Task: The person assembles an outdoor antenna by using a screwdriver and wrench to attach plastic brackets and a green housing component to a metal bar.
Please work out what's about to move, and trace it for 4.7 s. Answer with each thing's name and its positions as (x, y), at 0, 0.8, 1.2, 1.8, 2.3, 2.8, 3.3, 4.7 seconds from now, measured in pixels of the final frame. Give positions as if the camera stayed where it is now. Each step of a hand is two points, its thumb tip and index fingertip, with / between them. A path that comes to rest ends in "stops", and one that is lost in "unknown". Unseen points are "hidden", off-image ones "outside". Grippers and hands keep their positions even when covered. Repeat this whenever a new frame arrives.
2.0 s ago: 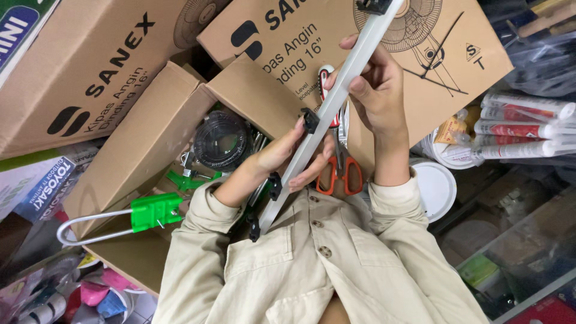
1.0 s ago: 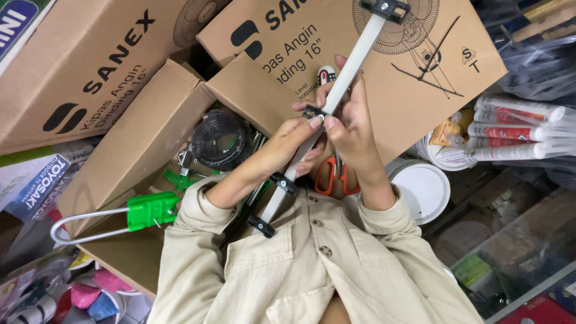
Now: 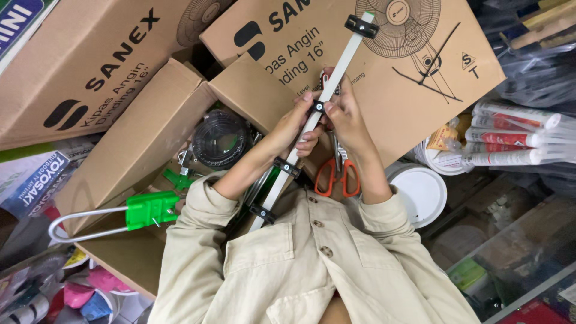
silver metal antenna bar with black brackets: (304, 135) (303, 126) (302, 124) (298, 130) (299, 132) (302, 130) (293, 130) (293, 128)
red, white and black screwdriver: (331, 90) (335, 98) (414, 92) (401, 91) (400, 101) (396, 101) (366, 90) (376, 87)
left hand: (306, 92)/(321, 124) (305, 102)/(324, 113) (307, 95)/(320, 108) (304, 92)/(313, 109) (310, 89)/(320, 112) (304, 84)/(316, 73) (323, 114)/(326, 102) (323, 109)/(328, 101)
right hand: (324, 103)/(328, 69) (325, 108)/(342, 83) (417, 86)/(446, 57) (413, 79)/(434, 61) (408, 101)/(430, 73) (392, 127)/(395, 110) (378, 123)/(364, 103) (397, 118)/(388, 106)

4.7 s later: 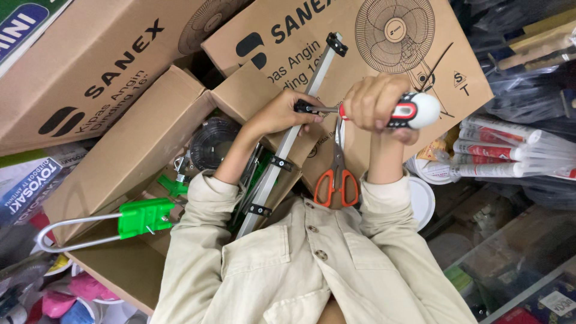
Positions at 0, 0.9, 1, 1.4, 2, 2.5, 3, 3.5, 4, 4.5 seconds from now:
red, white and black screwdriver: (383, 110) (386, 99) (381, 108) (381, 108) (383, 123) (373, 105) (384, 100) (357, 101) (371, 106) (384, 125)
right hand: (397, 135)/(387, 123) (405, 121)/(392, 109) (389, 132)/(378, 117) (395, 111)/(386, 99) (383, 156)/(378, 139) (364, 97)/(374, 90) (391, 129)/(381, 112) (349, 122)/(348, 108) (372, 89)/(378, 88) (388, 165)/(381, 148)

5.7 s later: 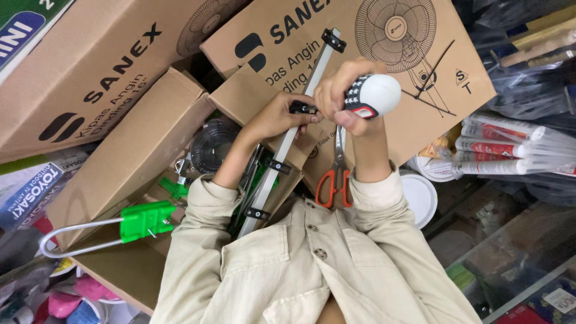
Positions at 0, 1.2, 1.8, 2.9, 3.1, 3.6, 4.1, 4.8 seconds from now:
red, white and black screwdriver: (356, 100) (424, 104) (372, 90) (322, 91) stops
left hand: (316, 119)/(320, 113) (308, 103)/(311, 64) (306, 104)/(320, 97) (304, 97)/(316, 76) (302, 95)/(318, 75) (290, 90)/(316, 77) (288, 87)/(314, 71) (290, 76)/(318, 109)
right hand: (341, 117)/(344, 104) (442, 75)/(449, 67) (354, 66)/(363, 65) (315, 128)/(326, 102) (313, 123)/(317, 109) (312, 120)/(317, 107) (314, 130)/(330, 101) (313, 103)/(318, 95)

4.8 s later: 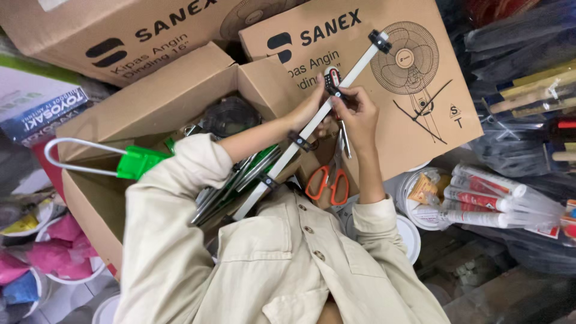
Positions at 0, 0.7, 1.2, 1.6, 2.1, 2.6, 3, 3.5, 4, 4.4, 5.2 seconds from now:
silver metal antenna bar with black brackets: (311, 127) (310, 152) (319, 158) (320, 151) (321, 140) (341, 120) (341, 120) (334, 117) (327, 117) (320, 115) (317, 114)
green antenna housing with metal loop: (142, 164) (142, 164) (142, 164) (142, 164) (142, 164) (142, 164) (142, 164) (142, 164) (142, 164) (142, 164) (169, 153)
left hand: (319, 73)/(336, 110) (325, 121)/(317, 152) (308, 165)/(316, 174) (317, 155)/(318, 165) (317, 125)/(320, 155) (298, 134)/(306, 163) (280, 144)/(290, 170) (271, 153)/(277, 171) (255, 163)/(258, 174) (258, 157)/(261, 169) (255, 154)/(259, 168)
right hand: (334, 99)/(339, 93) (356, 91)/(348, 95) (402, 79)/(394, 82) (360, 123)/(344, 112) (345, 118)/(347, 101) (384, 92)/(390, 74) (371, 91)/(385, 74) (348, 104)/(358, 87) (357, 103)/(356, 87) (265, 194)/(259, 185) (231, 187)/(230, 184)

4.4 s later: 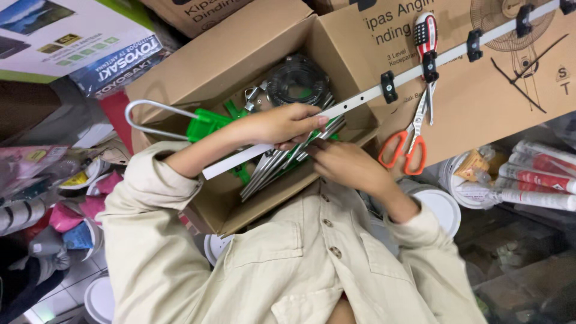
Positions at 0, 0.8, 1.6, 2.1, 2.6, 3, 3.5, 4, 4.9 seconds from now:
silver metal antenna bar with black brackets: (405, 77) (404, 76) (403, 66) (401, 61) (416, 66) (421, 69) (408, 73) (404, 74) (398, 73)
green antenna housing with metal loop: (210, 126) (213, 109) (315, 143) (386, 161) (384, 117) (416, 108) (439, 120) (425, 130) (409, 128)
left hand: (324, 119)/(322, 134) (322, 116)/(319, 132) (311, 96)/(324, 116) (313, 87)/(333, 97) (318, 105)/(336, 105) (321, 113)/(336, 107) (319, 115)/(336, 99) (317, 112)/(335, 102) (318, 111)/(331, 101)
right hand: (318, 161)/(312, 150) (273, 150)/(272, 146) (333, 160)/(326, 137) (413, 176)/(404, 154) (399, 142)/(395, 113) (419, 137)/(390, 109) (403, 146)/(401, 124) (380, 149)/(381, 124) (418, 142)/(392, 118)

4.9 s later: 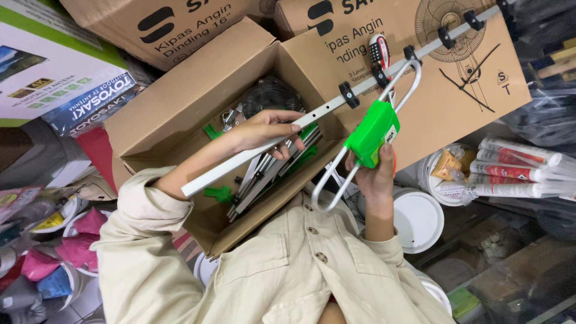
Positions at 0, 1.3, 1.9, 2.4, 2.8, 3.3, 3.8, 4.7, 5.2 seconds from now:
green antenna housing with metal loop: (373, 133) (366, 127) (369, 124) (356, 135) (355, 134) (336, 124) (324, 124) (325, 123) (344, 123)
left hand: (295, 127)/(308, 117) (296, 119)/(314, 117) (299, 122)/(316, 118) (298, 123)/(316, 120) (282, 96)/(314, 122) (280, 99)/(315, 121) (303, 127)/(308, 132) (299, 118)/(304, 131) (297, 108)/(317, 124)
right hand: (390, 147)/(364, 127) (369, 124)/(357, 118) (362, 142)/(345, 115) (371, 148)/(350, 122) (360, 148)/(347, 127) (348, 138)/(321, 122) (330, 143)/(315, 130) (313, 148)/(341, 107) (341, 143)/(349, 118)

